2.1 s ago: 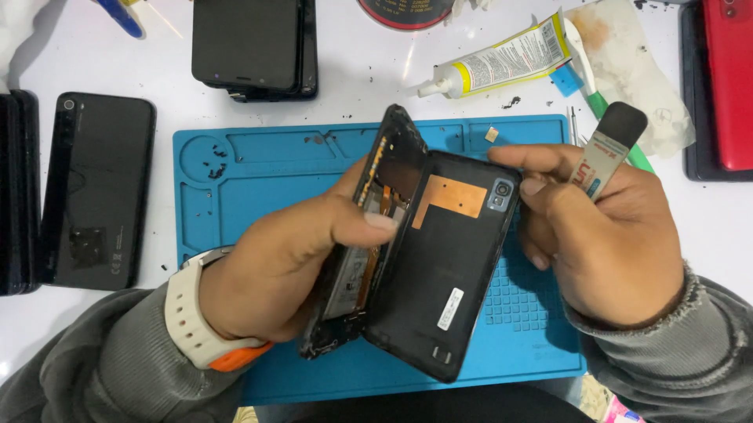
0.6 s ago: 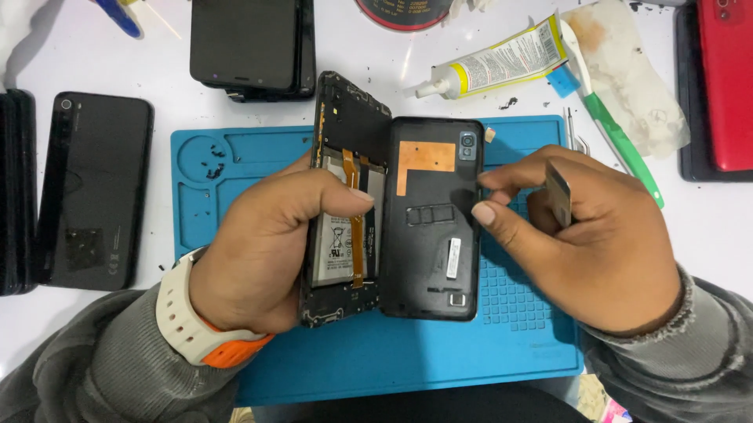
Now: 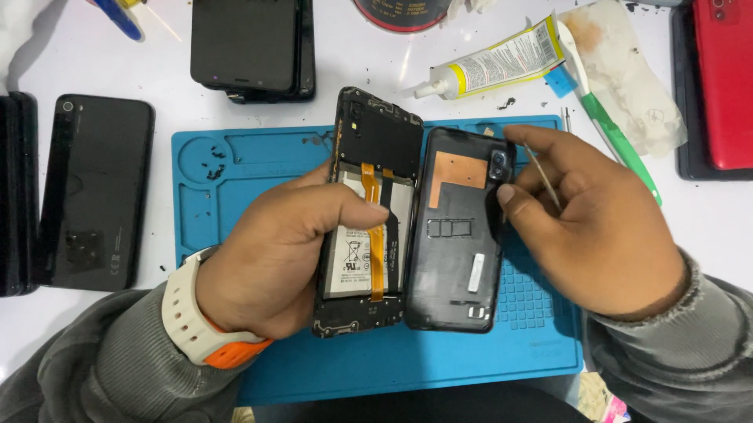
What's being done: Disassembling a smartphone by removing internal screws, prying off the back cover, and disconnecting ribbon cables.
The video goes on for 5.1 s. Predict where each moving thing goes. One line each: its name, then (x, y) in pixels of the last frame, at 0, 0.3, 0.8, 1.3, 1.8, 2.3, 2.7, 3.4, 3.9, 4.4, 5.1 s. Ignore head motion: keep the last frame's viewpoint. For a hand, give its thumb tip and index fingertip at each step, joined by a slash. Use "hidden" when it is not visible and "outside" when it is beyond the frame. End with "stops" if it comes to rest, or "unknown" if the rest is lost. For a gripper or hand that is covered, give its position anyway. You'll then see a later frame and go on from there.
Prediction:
opened smartphone body with exposed battery: (371, 214) (377, 218) (395, 258) (395, 270) (396, 269) (395, 271) (402, 277) (412, 281) stops
black phone back cover with copper patch: (459, 230) (485, 254) (477, 262) (493, 259) stops
flat metal pry tool with label: (541, 176) (537, 178) (518, 200) (626, 146) (594, 152) stops
black and yellow screwdriver: (565, 119) (565, 119) (565, 119) (565, 119) (565, 119) (565, 119) (577, 188) (546, 164) (552, 231) (545, 242) (478, 243)
left hand: (376, 207)/(411, 178) (369, 153)/(383, 208) (376, 206)/(381, 147) (386, 218)/(380, 174) (387, 221)/(363, 192) (388, 223)/(361, 201) (395, 231)/(359, 201) (407, 242)/(375, 208) stops
right hand: (512, 195)/(509, 131) (533, 205)/(513, 148) (521, 221)/(506, 155) (619, 146)/(640, 128) (703, 94)/(693, 105) (612, 138)/(650, 112) (571, 206)/(609, 233) (588, 185)/(603, 156) (573, 266)/(589, 188) (554, 284)/(561, 199) (489, 280)/(482, 240)

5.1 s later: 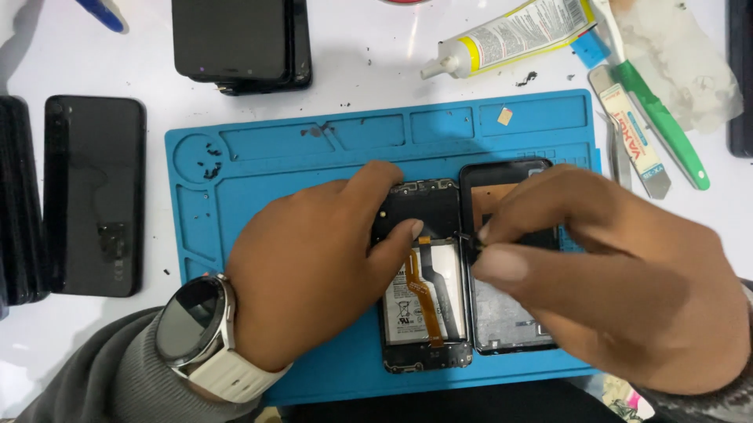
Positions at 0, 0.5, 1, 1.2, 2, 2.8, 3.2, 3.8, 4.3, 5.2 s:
black and yellow screwdriver: (482, 247) (498, 243) (500, 246) (515, 249) (516, 249) (521, 250) (543, 242) (557, 239) (567, 237) (555, 285)
left hand: (411, 229)/(381, 198) (411, 229)/(381, 202) (412, 229)/(381, 200) (413, 230)/(381, 204) (411, 231)/(383, 200) (411, 231)/(381, 201) (409, 231)/(382, 202) (410, 231)/(378, 207) (409, 232)/(384, 192) (440, 259)/(441, 265)
right hand: (500, 278)/(490, 238) (514, 290)/(514, 235) (524, 267)/(528, 221) (516, 292)/(548, 214) (543, 265)/(513, 208) (540, 269)/(535, 223) (550, 255)/(544, 234) (569, 259)/(648, 145) (573, 258)/(653, 142) (536, 265)/(500, 231)

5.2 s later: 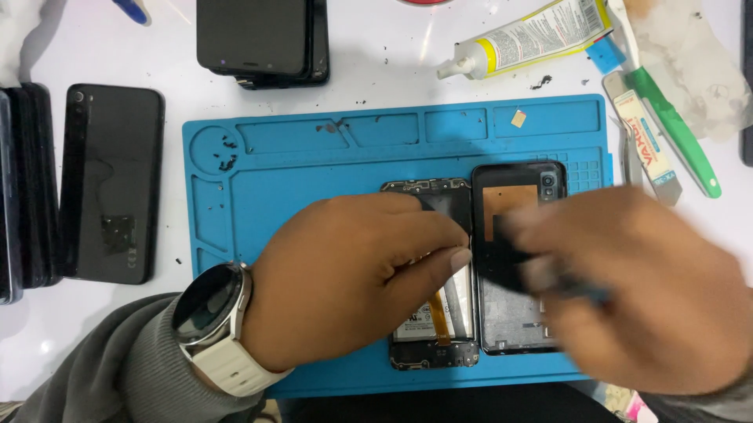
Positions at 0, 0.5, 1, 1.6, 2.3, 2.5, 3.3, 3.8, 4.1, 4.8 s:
opened smartphone body with exposed battery: (432, 274) (432, 274) (432, 274) (430, 273) (429, 277) (429, 277) (431, 283) (433, 290) stops
black and yellow screwdriver: (571, 286) (521, 316) (518, 237) (562, 193) (525, 289) (571, 265) (675, 173) (590, 204) (588, 203) (509, 209)
left hand: (456, 257)/(455, 264) (465, 286)/(426, 318) (420, 231)/(431, 238) (381, 280)/(375, 293) (462, 263)/(477, 268) (451, 260)/(504, 223) (416, 226)/(409, 196) (419, 233)/(414, 206) stops
right hand: (550, 267)/(517, 231) (527, 276)/(480, 280) (512, 227)/(498, 216) (537, 187)/(539, 175) (510, 272)/(491, 249) (524, 226)/(516, 225) (684, 160)/(645, 160) (588, 205)/(663, 114) (584, 203)/(649, 130) (534, 249)/(537, 184)

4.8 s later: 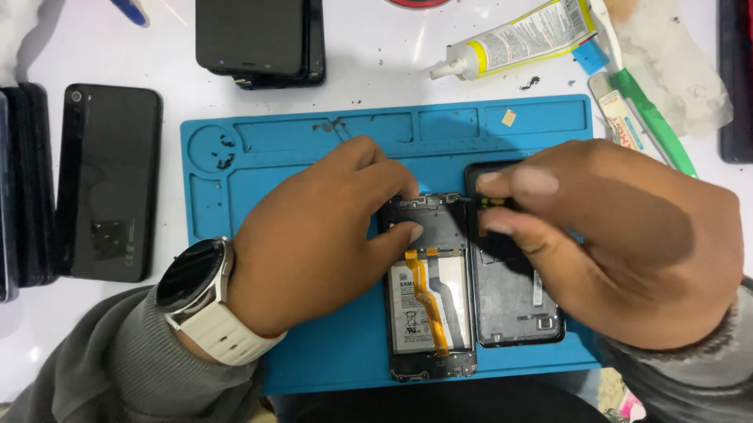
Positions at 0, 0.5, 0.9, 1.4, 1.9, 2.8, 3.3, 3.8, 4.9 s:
black and yellow screwdriver: (500, 202) (538, 191) (535, 211) (531, 213) (550, 199) (574, 183) (572, 183) (571, 184) (558, 186)
right hand: (524, 241)/(525, 177) (535, 218)/(575, 130) (525, 237)/(531, 167) (527, 221)/(540, 193) (534, 236)/(573, 149) (578, 187)/(539, 194) (568, 189)/(600, 129) (576, 185)/(734, 66) (551, 200)/(637, 120)

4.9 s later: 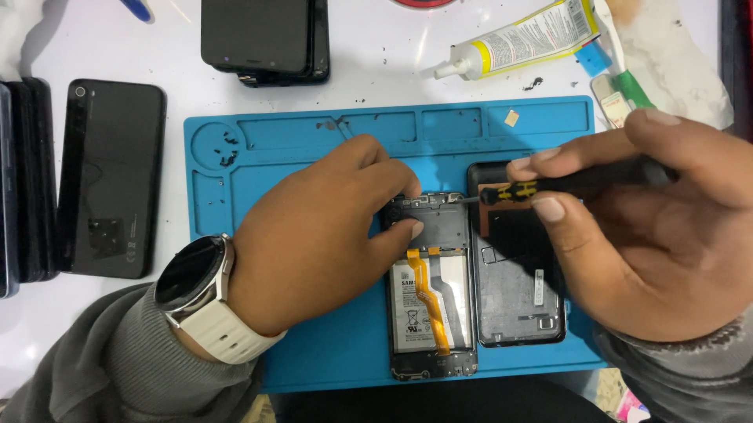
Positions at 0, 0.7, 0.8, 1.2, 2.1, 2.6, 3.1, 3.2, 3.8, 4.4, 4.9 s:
black and yellow screwdriver: (561, 184) (553, 189) (552, 190) (511, 211) (519, 209) (538, 199) (525, 211) (520, 211) (526, 220) (545, 203) (590, 173)
left hand: (416, 225)/(408, 201) (415, 226)/(408, 203) (416, 226)/(409, 202) (415, 227)/(409, 201) (414, 228)/(409, 200) (414, 228)/(411, 199) (418, 222)/(423, 208) (417, 220)/(425, 209) (414, 220)/(419, 213) (415, 219)/(423, 210) (413, 219)/(416, 209)
right hand: (553, 199)/(640, 120) (540, 200)/(623, 138) (539, 202)/(624, 139) (483, 226)/(547, 195) (503, 230)/(559, 194) (536, 214)/(579, 154) (519, 230)/(577, 178) (522, 217)/(532, 190) (511, 231)/(556, 188) (559, 215)/(657, 116) (598, 178)/(714, 76)

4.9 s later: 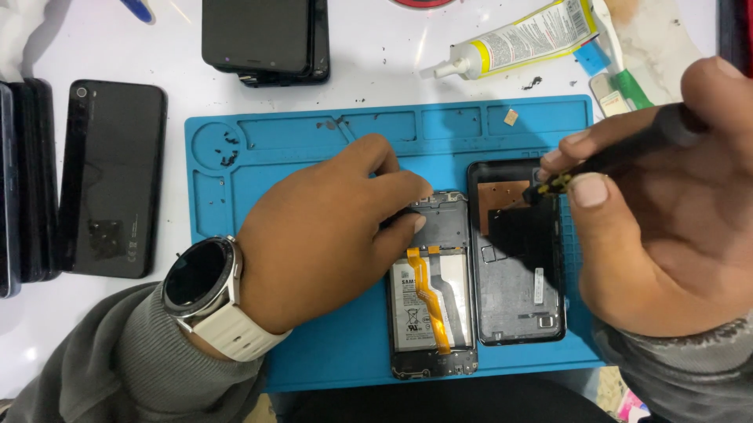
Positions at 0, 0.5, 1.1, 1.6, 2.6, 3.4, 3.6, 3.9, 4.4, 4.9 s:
black and yellow screwdriver: (588, 168) (583, 163) (512, 230) (499, 268) (498, 280) (495, 275) (510, 269) (514, 271) (518, 256) (512, 272)
right hand: (596, 173)/(710, 71) (579, 170)/(684, 79) (512, 246)/(559, 176) (489, 304)/(511, 281) (505, 305)/(494, 286) (487, 301)/(524, 294) (508, 296)/(532, 277) (515, 289)/(541, 249) (524, 272)/(568, 208) (510, 299)/(532, 260)

